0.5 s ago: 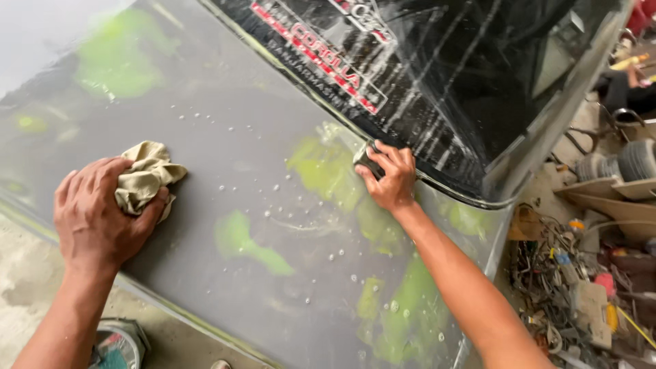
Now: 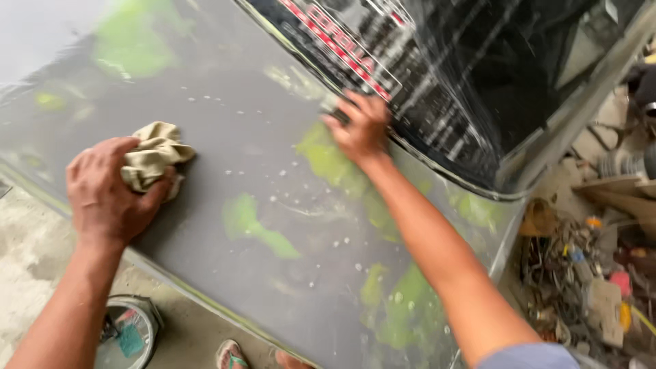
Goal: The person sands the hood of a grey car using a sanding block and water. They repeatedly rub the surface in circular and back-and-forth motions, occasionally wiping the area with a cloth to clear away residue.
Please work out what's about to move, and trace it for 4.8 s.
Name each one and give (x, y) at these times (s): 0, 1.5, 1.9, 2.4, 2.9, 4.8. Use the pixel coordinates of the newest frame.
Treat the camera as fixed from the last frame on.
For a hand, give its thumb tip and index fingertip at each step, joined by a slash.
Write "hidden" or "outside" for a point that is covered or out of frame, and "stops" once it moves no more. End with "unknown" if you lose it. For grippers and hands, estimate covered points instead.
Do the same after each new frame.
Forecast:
beige cloth rag: (156, 158) hidden (139, 169) (150, 167) (150, 164) hidden
dark sanding block: (339, 111) (398, 172) (400, 189) (390, 160) (368, 133) (425, 195)
right hand: (324, 118)/(333, 107) (390, 181)/(392, 160) (390, 189)/(398, 173) (374, 156)/(389, 144) (350, 134)/(366, 126) (411, 187)/(424, 182)

